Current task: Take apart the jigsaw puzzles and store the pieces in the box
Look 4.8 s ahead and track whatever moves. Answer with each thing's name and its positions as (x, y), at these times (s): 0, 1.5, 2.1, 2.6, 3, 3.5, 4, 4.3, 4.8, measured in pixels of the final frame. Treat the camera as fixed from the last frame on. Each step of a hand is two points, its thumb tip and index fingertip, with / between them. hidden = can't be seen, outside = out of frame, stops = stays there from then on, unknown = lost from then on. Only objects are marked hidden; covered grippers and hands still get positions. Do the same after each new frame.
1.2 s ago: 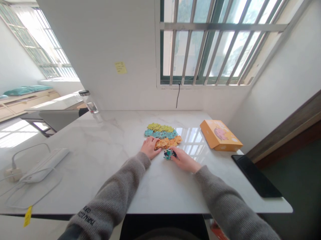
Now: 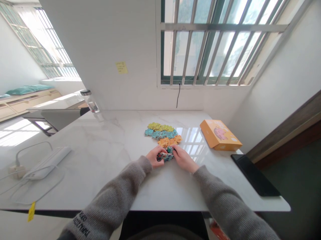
left hand: (163, 161)/(166, 155) (168, 169)/(169, 150) (166, 169)/(167, 154) (157, 148)/(159, 143) (162, 149)/(161, 145) (159, 148)/(159, 147) (168, 166)/(165, 159) (166, 163)/(165, 158) (163, 152)/(166, 151)
right hand: (174, 151)/(170, 149) (172, 153)/(170, 151) (171, 162)/(169, 157) (183, 140)/(180, 135) (180, 142)/(177, 138) (178, 146)/(174, 141) (175, 161)/(168, 159) (172, 159)/(168, 155) (171, 150)/(168, 144)

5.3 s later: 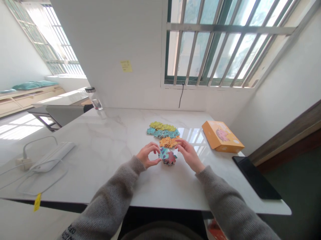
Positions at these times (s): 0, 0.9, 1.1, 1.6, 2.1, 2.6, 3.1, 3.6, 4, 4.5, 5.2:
light blue patterned puzzle piece: (164, 153) (140, 172) stops
dusty pink puzzle piece: (172, 157) (171, 158) (171, 155) (170, 155) (177, 153) (197, 155) stops
red and teal puzzle piece: hidden hidden hidden hidden (169, 157) (169, 157) (169, 157) (169, 157) (169, 153) (169, 153) (157, 148)
left hand: (160, 160)/(159, 155) (153, 158)/(154, 155) (169, 160)/(170, 149) (167, 159)/(168, 151) (164, 156)/(165, 146) (164, 157)/(166, 154) (165, 160)/(165, 156) (166, 161)/(166, 156) (168, 158)/(166, 154) (170, 159)/(168, 154) (158, 153)/(157, 145)
right hand: (178, 146)/(175, 142) (171, 163)/(169, 157) (172, 160)/(170, 152) (173, 158)/(171, 149) (180, 156)/(177, 148) (200, 155)/(197, 156) (170, 163)/(168, 157) (172, 162)/(170, 151) (175, 153)/(174, 147) (174, 152)/(174, 145) (175, 154)/(173, 152)

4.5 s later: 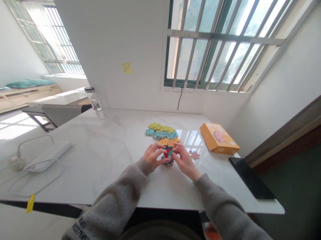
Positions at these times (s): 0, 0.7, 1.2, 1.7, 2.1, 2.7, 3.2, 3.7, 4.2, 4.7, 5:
red and teal puzzle piece: (169, 153) (156, 147) (139, 151) stops
dusty pink puzzle piece: hidden (169, 157) (170, 158) (170, 158) (169, 159) (169, 152) (168, 155) (181, 152) (194, 155) stops
left hand: (168, 160)/(166, 154) (157, 153)/(157, 146) (139, 154)/(139, 150) (157, 156)/(160, 151) (163, 163)/(169, 154) (167, 159)/(167, 150) (168, 162)/(168, 155) (167, 164)/(167, 152) (166, 165)/(165, 156) (163, 161)/(165, 157) (164, 161)/(164, 159)
right hand: (173, 152)/(173, 145) (174, 155)/(172, 152) (169, 163)/(169, 161) (169, 162)/(168, 159) (170, 164)/(167, 158) (174, 151)/(172, 147) (172, 154)/(170, 153) (183, 157)/(181, 150) (197, 157)/(195, 157) (181, 152)/(176, 149) (170, 152)/(168, 151)

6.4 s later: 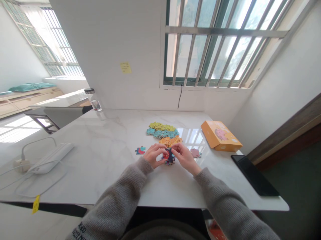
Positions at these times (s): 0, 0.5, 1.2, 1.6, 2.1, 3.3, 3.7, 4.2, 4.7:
navy and red puzzle piece: (168, 154) (141, 149) (141, 149) (140, 150) (140, 150) (140, 150) hidden hidden hidden
purple puzzle piece with red spot: hidden (168, 157) (169, 157) (169, 157) (166, 149) (168, 154) (141, 148) stops
left hand: (166, 157)/(167, 154) (140, 151)/(138, 150) (145, 150)/(146, 148) (164, 161)/(166, 158) (164, 155)/(161, 155) (161, 157)/(164, 155) (137, 150)/(138, 147) (138, 153)/(139, 150) (164, 160)/(165, 154)
right hand: (172, 150)/(172, 147) (174, 151)/(171, 148) (171, 162)/(169, 157) (171, 161)/(170, 157) (173, 151)/(171, 143) (173, 151)/(171, 143) (172, 156)/(168, 153) (169, 161)/(166, 156) (170, 159)/(168, 150)

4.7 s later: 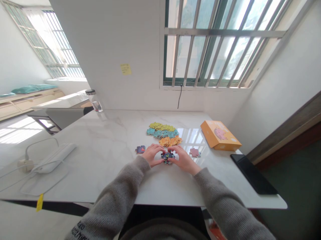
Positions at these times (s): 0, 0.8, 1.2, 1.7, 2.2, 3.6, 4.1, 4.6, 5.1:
multicolored orange-backed puzzle piece: (168, 155) (168, 154) (166, 151) (167, 151) (167, 155) (195, 154) stops
dark navy puzzle piece: hidden hidden hidden hidden hidden (172, 168) (172, 172) (173, 169) (168, 154)
left hand: (163, 160)/(165, 154) (165, 157)/(165, 154) (162, 150)/(161, 152) (165, 156)/(164, 153) (165, 159)/(163, 153) (163, 158)/(163, 157) (163, 159)/(164, 158) (165, 158)/(165, 158) (166, 159)/(167, 149)
right hand: (169, 159)/(167, 150) (168, 154)/(168, 151) (171, 150)/(168, 145) (170, 153)/(169, 153) (168, 159)/(167, 155) (173, 158)/(170, 155) (176, 174)/(174, 166) (175, 172)/(180, 168) (171, 154)/(175, 157)

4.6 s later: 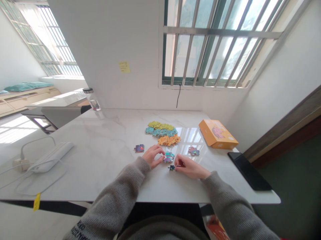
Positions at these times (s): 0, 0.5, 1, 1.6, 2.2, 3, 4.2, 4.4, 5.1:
dark navy puzzle piece: (172, 167) (168, 152) (141, 146) (139, 147) (139, 147) (139, 147) hidden hidden hidden
white, teal and purple puzzle piece: (169, 156) (169, 156) (169, 156) (166, 155) (167, 157) (166, 154) (140, 147) stops
left hand: (164, 156)/(164, 156) (165, 158)/(166, 147) (140, 150)/(140, 144) (139, 150)/(139, 142) (162, 161)/(165, 156) (166, 161)/(165, 155) (136, 152)/(137, 150) (137, 151)/(138, 149) (163, 160)/(165, 157)
right hand: (174, 170)/(179, 166) (171, 152)/(174, 155) (174, 155)/(172, 149) (170, 161)/(168, 157) (170, 161)/(167, 155) (171, 154)/(170, 146) (170, 159)/(168, 156) stops

